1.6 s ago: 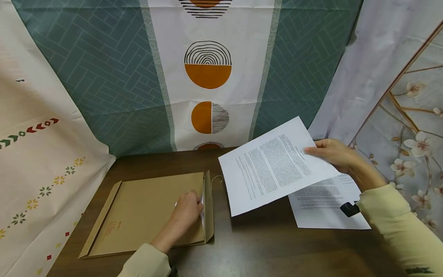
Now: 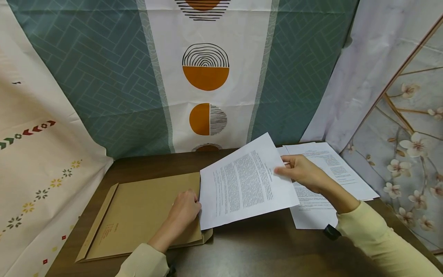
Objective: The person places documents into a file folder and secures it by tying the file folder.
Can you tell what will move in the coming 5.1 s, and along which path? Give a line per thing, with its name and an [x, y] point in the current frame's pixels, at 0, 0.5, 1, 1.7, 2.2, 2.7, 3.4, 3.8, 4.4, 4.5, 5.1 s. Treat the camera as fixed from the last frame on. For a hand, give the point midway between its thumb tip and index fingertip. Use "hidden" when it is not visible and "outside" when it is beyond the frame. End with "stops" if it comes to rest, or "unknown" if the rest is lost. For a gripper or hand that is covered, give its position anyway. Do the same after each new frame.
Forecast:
printed white sheet: [246, 183] [245, 191] [240, 195] [225, 199] [219, 201] [215, 201] [212, 202] [210, 203] [208, 204] stops
right hand: [271, 170] [269, 179] [264, 189] [247, 194] [239, 195] [241, 194] [231, 195] [227, 196] [220, 198] stops

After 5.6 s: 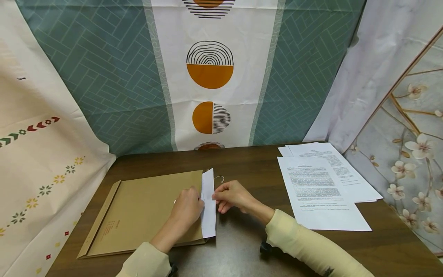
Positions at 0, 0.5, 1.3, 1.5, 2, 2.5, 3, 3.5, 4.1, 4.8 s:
right hand: [210, 198] [208, 202] [206, 205] [205, 205] [204, 203] [210, 198] [232, 191] [265, 177] [293, 162] [298, 160]

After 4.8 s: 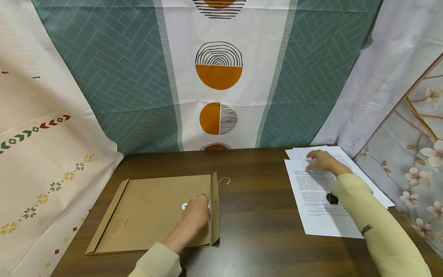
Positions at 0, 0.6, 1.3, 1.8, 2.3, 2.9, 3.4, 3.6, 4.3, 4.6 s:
printed white sheet: [327, 194] [327, 194] [327, 193] [328, 193] [328, 193] [327, 200] [309, 202] [303, 200] [289, 186] [288, 180]
right hand: [306, 164] [304, 165] [304, 165] [307, 165] [306, 165] [312, 165] [317, 171] [314, 172] [313, 168] [313, 163]

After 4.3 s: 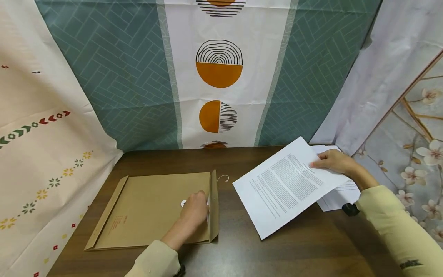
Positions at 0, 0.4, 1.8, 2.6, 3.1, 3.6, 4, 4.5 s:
printed white sheet: [288, 183] [286, 177] [261, 167] [258, 179] [255, 187] [253, 192] [245, 195] [238, 196]
right hand: [312, 167] [312, 161] [289, 157] [285, 166] [281, 174] [279, 181] [272, 184] [262, 188]

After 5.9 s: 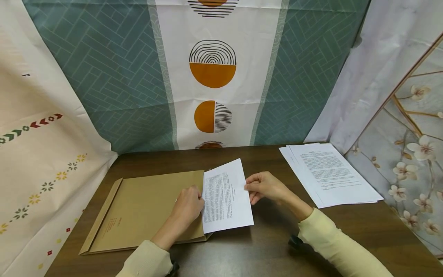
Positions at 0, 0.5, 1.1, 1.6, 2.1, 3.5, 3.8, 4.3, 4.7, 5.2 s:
printed white sheet: [218, 199] [214, 200] [211, 202] [209, 202] [208, 204] [205, 208] [205, 209] [205, 210] hidden hidden
right hand: [242, 190] [233, 193] [221, 195] [213, 195] [209, 198] [205, 204] [203, 203] [207, 196] [219, 190] [254, 178]

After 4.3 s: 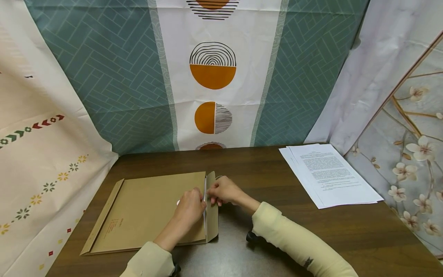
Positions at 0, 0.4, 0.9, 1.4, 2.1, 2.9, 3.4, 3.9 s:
right hand: [207, 197] [219, 191] [254, 178] [291, 167] [326, 161] [332, 168] [334, 168] [337, 164]

